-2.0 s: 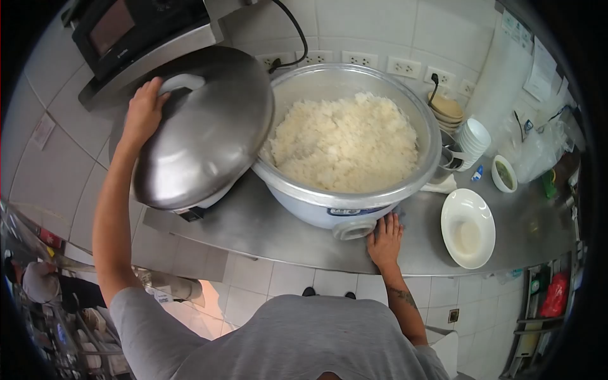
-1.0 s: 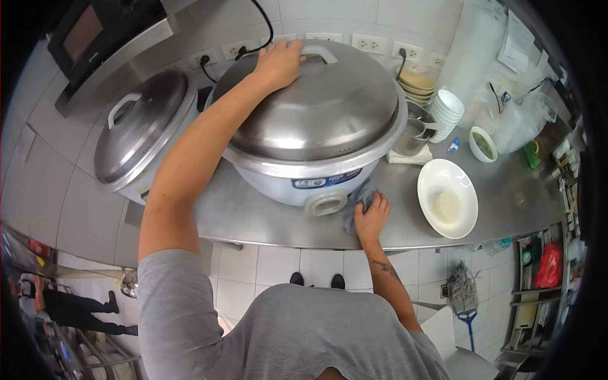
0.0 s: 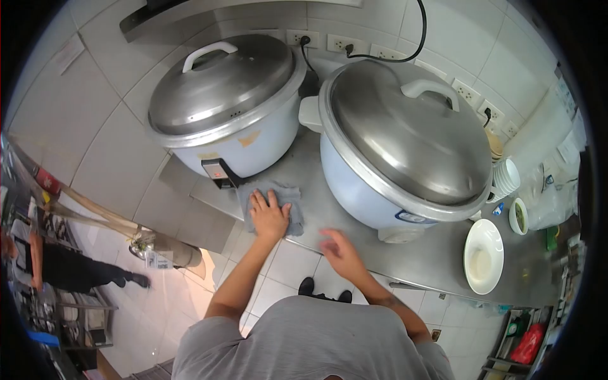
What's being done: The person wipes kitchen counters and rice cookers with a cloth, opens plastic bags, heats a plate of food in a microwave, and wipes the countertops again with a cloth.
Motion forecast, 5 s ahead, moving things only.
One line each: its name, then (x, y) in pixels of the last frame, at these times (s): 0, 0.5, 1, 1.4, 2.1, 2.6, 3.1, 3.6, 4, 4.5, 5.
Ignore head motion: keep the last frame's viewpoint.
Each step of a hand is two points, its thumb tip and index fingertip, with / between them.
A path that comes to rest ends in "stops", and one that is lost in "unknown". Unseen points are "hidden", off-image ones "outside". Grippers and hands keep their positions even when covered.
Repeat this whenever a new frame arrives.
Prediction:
gray cleaning cloth: (274, 209) (301, 159) (326, 203) (348, 247) (454, 342) (522, 281) (497, 259) (519, 277) (519, 270) (519, 262) (516, 287)
left hand: (284, 205)/(269, 192) (316, 165)/(308, 143) (325, 169)/(327, 154) (362, 265)/(378, 247) (472, 337)/(471, 330) (540, 290)/(539, 283) (512, 265)/(519, 258) (532, 281)/(536, 270) (513, 286)/(518, 272) (534, 263)/(535, 250) (530, 289)/(535, 281)
right hand: (325, 250)/(324, 232) (393, 256)/(398, 248) (394, 255)/(402, 248) (406, 266)/(407, 262) (479, 354)/(481, 340) (523, 290)/(527, 286) (517, 314)/(519, 312) (511, 312)/(511, 311) (504, 327)/(504, 326) (495, 342)/(495, 340) (464, 367)/(464, 366)

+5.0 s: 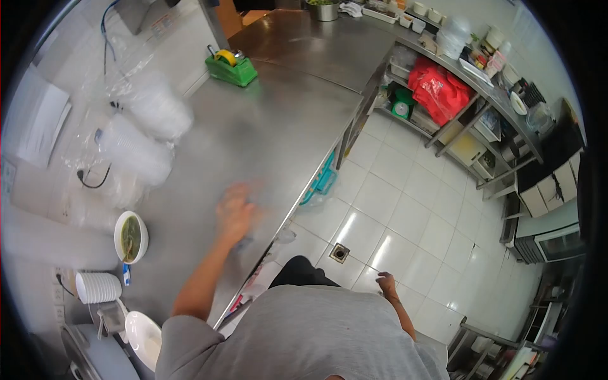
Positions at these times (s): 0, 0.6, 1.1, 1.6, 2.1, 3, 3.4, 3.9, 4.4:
gray cleaning cloth: (241, 233) (271, 109) (362, 83) (368, 62) (282, 73) (404, 41) (402, 36) stops
left hand: (251, 207)/(244, 185) (286, 86)/(269, 80) (375, 73)/(377, 65) (371, 56)/(372, 49) (292, 52)/(283, 50) (413, 26)/(411, 23) (442, 48)/(441, 46) (473, 67)/(473, 67) (483, 63)/(483, 59)
right hand: (378, 280)/(379, 275) (389, 227)/(389, 223) (416, 205)/(414, 205) (435, 143)/(434, 144) (434, 76)/(431, 75) (451, 65)/(448, 60) (477, 68)/(476, 64) (486, 82)/(486, 78) (491, 72)/(493, 70)

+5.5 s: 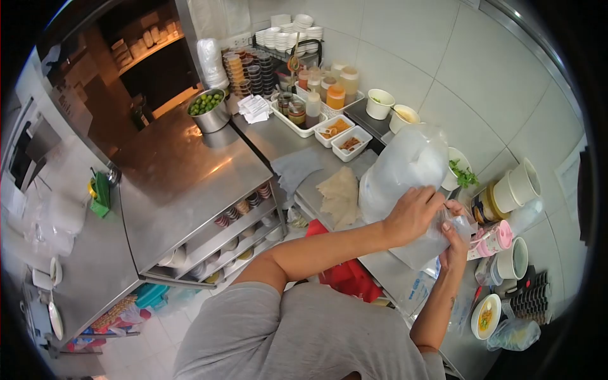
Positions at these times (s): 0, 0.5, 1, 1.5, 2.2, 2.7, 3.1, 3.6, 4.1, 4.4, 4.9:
folded stack of plastic bags: (426, 245) (442, 254) (459, 263) stops
clear plastic bag: (450, 224) (416, 245) (422, 186) (420, 189) (423, 197) (422, 198) (421, 185) (415, 179) (417, 175) stops
clear plastic bag: hidden hidden hidden hidden hidden hidden (432, 242) (410, 265) (410, 265) (428, 253) (391, 254)
left hand: (438, 206)/(435, 205) (422, 192)/(416, 193) (395, 149)/(394, 142) (393, 150)/(395, 154) (382, 168)/(386, 151) (383, 185)/(397, 164) (390, 192)/(393, 152) (404, 214)/(389, 169) (402, 228)/(392, 214) (423, 245)/(417, 235) (399, 214)/(399, 213)
right hand: (446, 225)/(450, 209) (472, 211)/(458, 204) (444, 161)/(440, 155) (443, 181)/(440, 176) (439, 204)/(438, 199) (433, 223)/(433, 217) (439, 194)/(439, 187) (419, 200)/(420, 189) (450, 227)/(445, 216) (465, 227)/(458, 208) (413, 239)/(411, 227)

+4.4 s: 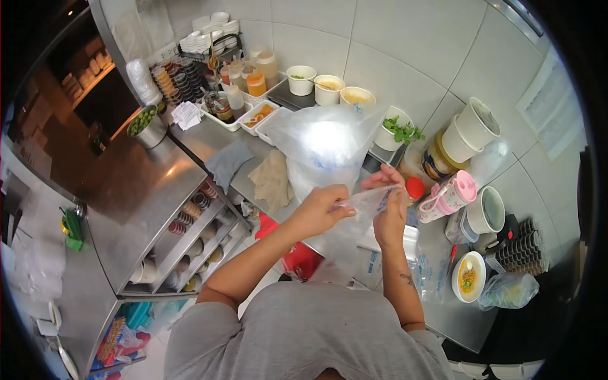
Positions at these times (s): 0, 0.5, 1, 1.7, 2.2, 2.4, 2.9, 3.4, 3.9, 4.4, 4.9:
folded stack of plastic bags: (388, 239) (388, 239) (388, 239) (388, 239) (388, 239) (388, 239) (388, 239) (369, 229) (366, 239) (370, 226) (350, 222)
clear plastic bag: (356, 223) (310, 231) (329, 209) (335, 150) (329, 126) (331, 135) (317, 138) (312, 130) stops
clear plastic bag: hidden hidden hidden hidden hidden hidden hidden hidden (392, 232) (393, 203) (367, 179)
left hand: (352, 215)/(344, 205) (311, 188)/(312, 186) (300, 205)/(314, 197) (282, 114)/(288, 120) (299, 135)/(304, 143) (297, 145)/(297, 147) (294, 165)/(291, 151) (353, 225)/(356, 221) (368, 228)/(377, 218) (377, 186)/(372, 184) (350, 155)/(346, 155)
right hand: (394, 187)/(384, 166) (336, 211)/(335, 198) (383, 189)/(369, 162) (379, 132)/(379, 126) (365, 136)/(355, 136) (357, 157)/(359, 149) (341, 181)/(346, 175) (371, 241)/(373, 233) (390, 241)/(416, 223) (395, 211)/(403, 196) (367, 184)/(368, 168)

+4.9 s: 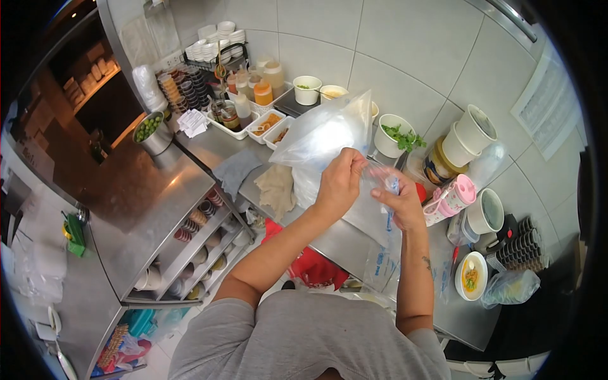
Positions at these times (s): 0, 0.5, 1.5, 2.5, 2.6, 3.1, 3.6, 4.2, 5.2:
folded stack of plastic bags: (371, 218) (376, 223) (386, 232) stops
clear plastic bag: (378, 182) (348, 218) (342, 167) (338, 144) (337, 149) (327, 139) stops
clear plastic bag: hidden hidden hidden (336, 210) (340, 216) (359, 240) (347, 236) (339, 234) (348, 239)
left hand: (362, 161)/(358, 161) (316, 163)/(321, 165) (304, 132)/(301, 119) (301, 154)/(299, 145) (305, 169)/(300, 156) (346, 204)/(343, 197) (335, 198)/(331, 198) (328, 192)/(324, 195) (308, 208)/(312, 207)
right hand: (378, 188)/(378, 173) (395, 193)/(387, 184) (368, 137)/(365, 138) (349, 170)/(350, 164) (346, 174)/(350, 170) (380, 220)/(375, 187) (358, 212)/(352, 198) (342, 214)/(339, 201) (346, 192)/(334, 192)

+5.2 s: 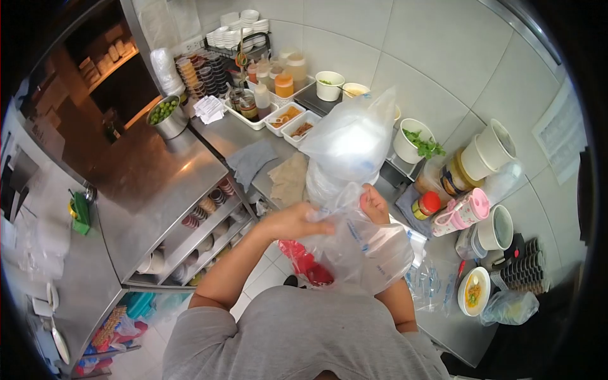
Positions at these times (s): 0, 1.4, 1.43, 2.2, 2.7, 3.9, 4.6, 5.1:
clear plastic bag: (359, 242) (365, 161) (364, 160) (352, 146) (352, 146) (352, 146) hidden hidden
left hand: (324, 208)/(328, 207) (320, 155)/(317, 161) (318, 156)/(315, 160) (291, 232)/(287, 217) (206, 311)/(205, 313) (235, 377)/(238, 379) outside outside
right hand: (364, 196)/(352, 194) (386, 156)/(377, 153) (385, 158)/(377, 155) (390, 174)/(397, 169) (277, 190)/(282, 174) (270, 185)/(279, 178) (264, 189)/(273, 184) (184, 209)/(186, 199)

